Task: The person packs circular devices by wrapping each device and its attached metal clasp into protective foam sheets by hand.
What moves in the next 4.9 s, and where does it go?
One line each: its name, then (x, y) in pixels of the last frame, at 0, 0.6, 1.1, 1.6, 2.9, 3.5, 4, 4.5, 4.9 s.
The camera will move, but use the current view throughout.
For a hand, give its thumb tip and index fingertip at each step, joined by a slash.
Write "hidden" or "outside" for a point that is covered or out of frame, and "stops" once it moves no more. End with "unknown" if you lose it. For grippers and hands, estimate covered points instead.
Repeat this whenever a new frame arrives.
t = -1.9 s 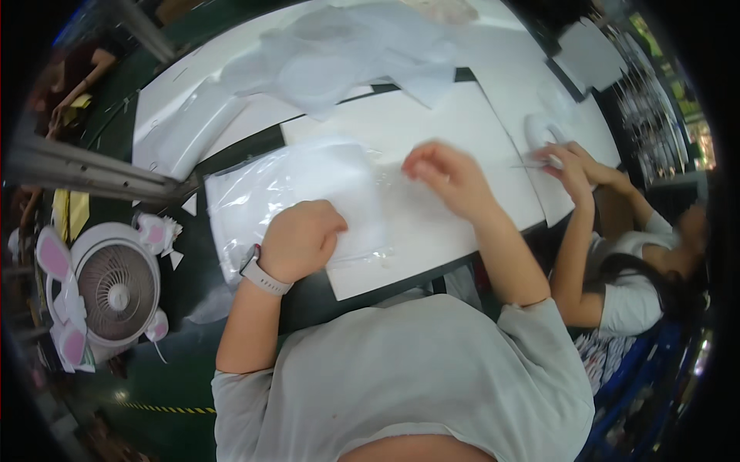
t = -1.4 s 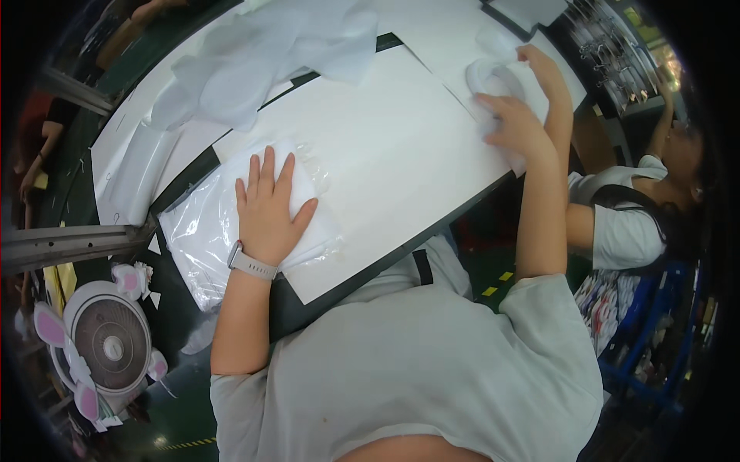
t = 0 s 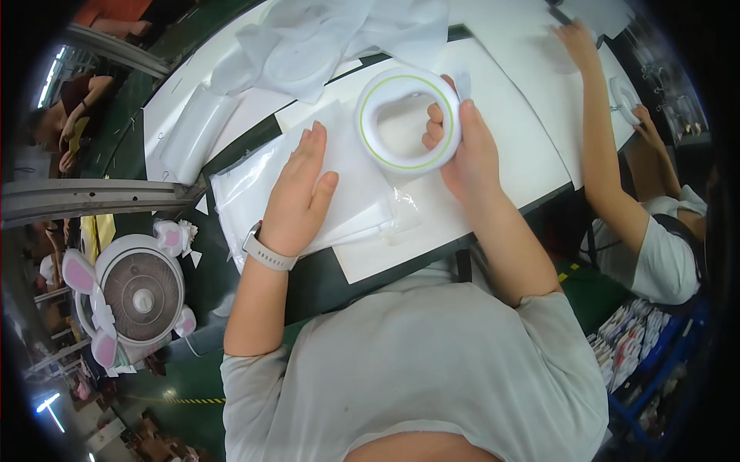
white ring device with green stripe and clasp: (408, 120) (397, 109) (413, 120) hidden (400, 170) (408, 167) (414, 174) (366, 174) (307, 69)
white foam sleeve: (335, 164) (340, 173) (343, 179) (353, 173) (371, 192) (399, 198) (390, 202) (361, 179) (296, 57)
right hand: (468, 98)/(436, 84) (450, 86)/(422, 77) (469, 101)/(439, 89) unknown

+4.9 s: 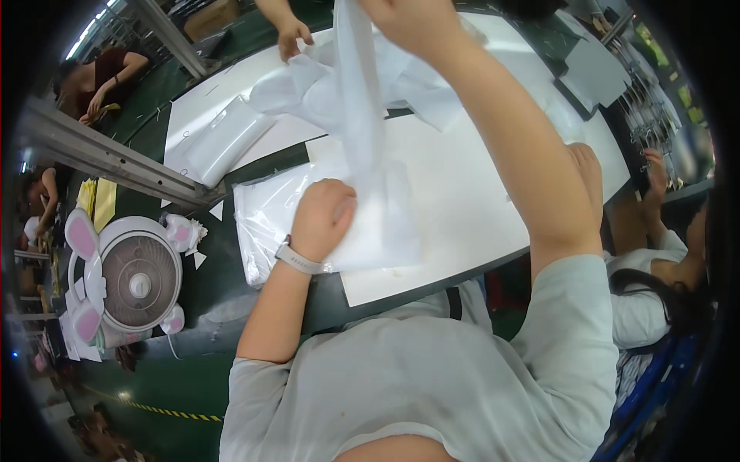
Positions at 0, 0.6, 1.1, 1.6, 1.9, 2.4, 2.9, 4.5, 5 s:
white foam sleeve: (361, 98) (393, 67) hidden hidden hidden hidden hidden hidden hidden
white ring device with green stripe and clasp: (570, 143) (570, 143) (537, 149) (512, 156) (495, 181) (476, 202) (465, 223) (470, 220) (454, 221)
white foam sleeve: (370, 225) (371, 219) (382, 242) (381, 227) (394, 221) (399, 222) (404, 219) (437, 232) (414, 242)
left hand: (352, 203)/(352, 191) (364, 213)/(382, 198) (359, 232)/(374, 228) (393, 228)/(387, 200) (414, 222)/(420, 193) (406, 215)/(412, 183) (406, 209)/(408, 178) (432, 249)/(455, 206) (404, 244)/(414, 219)
right hand: outside (408, 65)/(406, 53) (532, 190)/(519, 165) (521, 154)/(524, 128) (541, 186)/(523, 163) (520, 199)/(499, 175) (509, 214)/(487, 196) (461, 230)/(451, 163) (418, 243)/(413, 174)

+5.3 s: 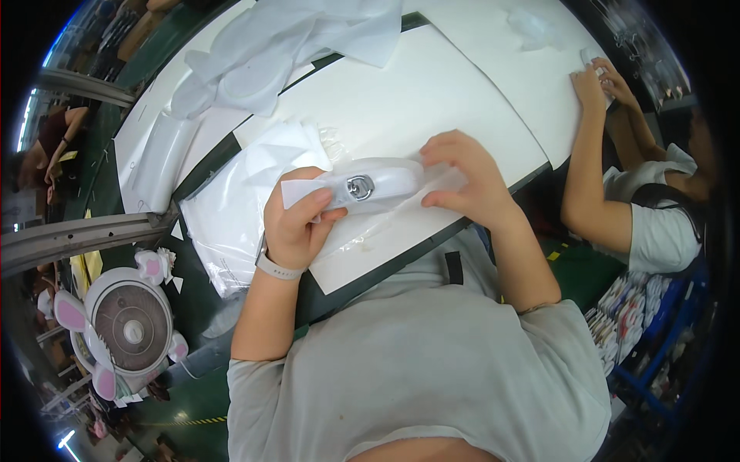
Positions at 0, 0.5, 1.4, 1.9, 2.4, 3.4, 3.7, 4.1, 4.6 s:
white ring device with green stripe and clasp: (372, 185) (371, 189) (351, 209) (347, 214) (337, 206) (323, 206) stops
white foam sleeve: (384, 206) (377, 216) (351, 225) (344, 222) (325, 201) (310, 197) stops
left hand: (345, 208)/(332, 189) (344, 213)/(349, 194) (326, 222)/(329, 193) (306, 212)/(294, 152) (291, 212)/(291, 209) (228, 173)/(248, 168) (212, 177)/(232, 160) (244, 190)/(269, 193) (251, 203)/(272, 227)
right hand: (421, 198)/(424, 163) (428, 182)/(434, 176) (375, 211)/(367, 194) (353, 216)/(344, 201) (339, 215)/(337, 199) (332, 227)/(330, 216) (331, 225)/(329, 214) (339, 224)/(332, 214) (340, 223)/(334, 213)

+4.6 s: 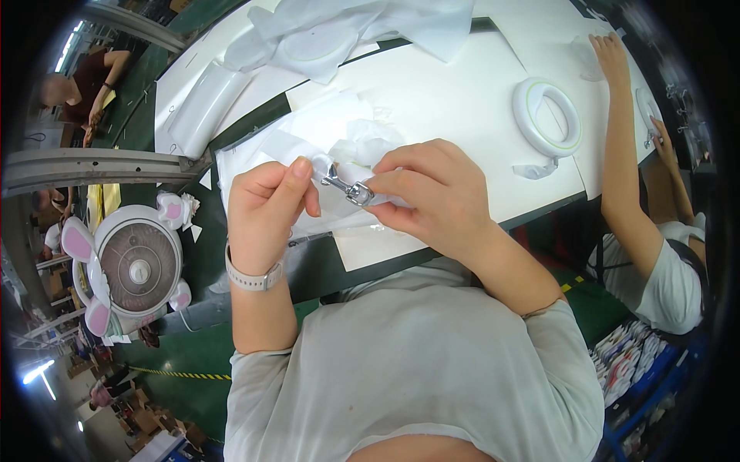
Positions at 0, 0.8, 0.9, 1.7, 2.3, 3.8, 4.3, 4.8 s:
white ring device with green stripe and clasp: (370, 179) (362, 183) (362, 183) (352, 183) (353, 182) (364, 164) stops
white foam sleeve: (361, 167) (355, 169) (355, 170) (359, 162) (361, 159) (367, 184) stops
left hand: (300, 161)/(314, 190) (296, 173)/(306, 192) (297, 173)/(307, 192) (288, 174)/(302, 202) (301, 180)/(308, 178) (330, 149)/(330, 138) (319, 162)/(320, 154) (312, 160)/(315, 144)
right hand: (383, 201)/(382, 189) (380, 204)/(373, 189) (380, 204)/(372, 189) (377, 206)/(362, 191) (372, 204)/(358, 187) (369, 170)/(368, 152) stops

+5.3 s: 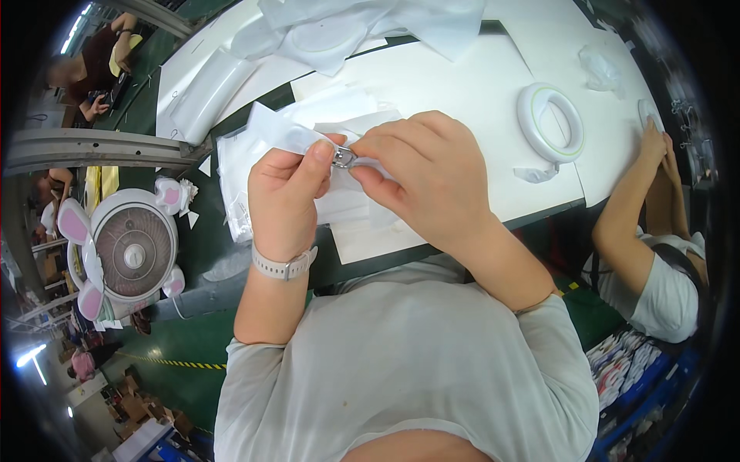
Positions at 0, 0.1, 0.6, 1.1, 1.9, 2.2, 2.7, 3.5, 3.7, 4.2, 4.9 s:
white ring device with green stripe and clasp: (364, 162) (366, 161) (367, 157) (366, 154) (400, 172) (402, 180) (422, 174) outside (243, 29) hidden hidden
white foam sleeve: (368, 179) (369, 178) (370, 174) (366, 168) (406, 197) (401, 198) (417, 167) outside (241, 27) (247, 21) hidden
white ring device with green stripe and clasp: hidden hidden (529, 68) (529, 68) (529, 68) (529, 68) (529, 68) (529, 68) (529, 68) (530, 71) (446, 123)
white foam sleeve: hidden hidden hidden hidden hidden hidden hidden (266, 152) (266, 152) (301, 146) (338, 155)
left hand: (322, 145)/(333, 140) (332, 147)/(338, 141) (325, 160)/(324, 150) (340, 161)/(328, 146) (344, 158)/(352, 142) (344, 149)/(352, 136) (364, 101)/(362, 52) outside (218, 27)/(223, 31) (230, 141)/(237, 136) (368, 148)/(359, 113)
right hand: (366, 171)/(367, 153) (367, 168)/(367, 150) (367, 166)/(368, 148) (373, 165)/(377, 147) (402, 160)/(422, 150) (384, 129)/(409, 114) (441, 118)/(455, 109) outside (496, 69)/(483, 61) (520, 123)/(502, 73) (500, 106)/(473, 99)

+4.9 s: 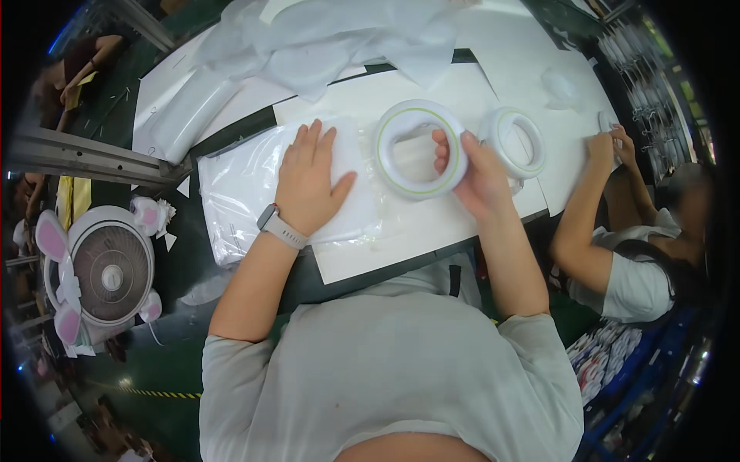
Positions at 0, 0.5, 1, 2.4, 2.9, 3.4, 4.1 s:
white ring device with green stripe and clasp: (420, 149) (433, 196) (390, 137) (383, 183) (382, 184) (278, 15) hidden
white foam sleeve: (318, 179) (318, 179) (323, 175) (369, 199) (368, 203) (275, 19) hidden
left hand: (343, 173)/(335, 139) (348, 184)/(340, 139) (331, 168)/(329, 128) (359, 184)/(370, 157) (365, 205)/(375, 168) (236, 168)/(239, 159) (335, 180)/(337, 143)
right hand: (467, 131)/(443, 126) (469, 186)/(466, 180) (427, 134)/(427, 141) (409, 202)/(418, 140) (420, 185)/(431, 173) outside (486, 107)/(475, 72)

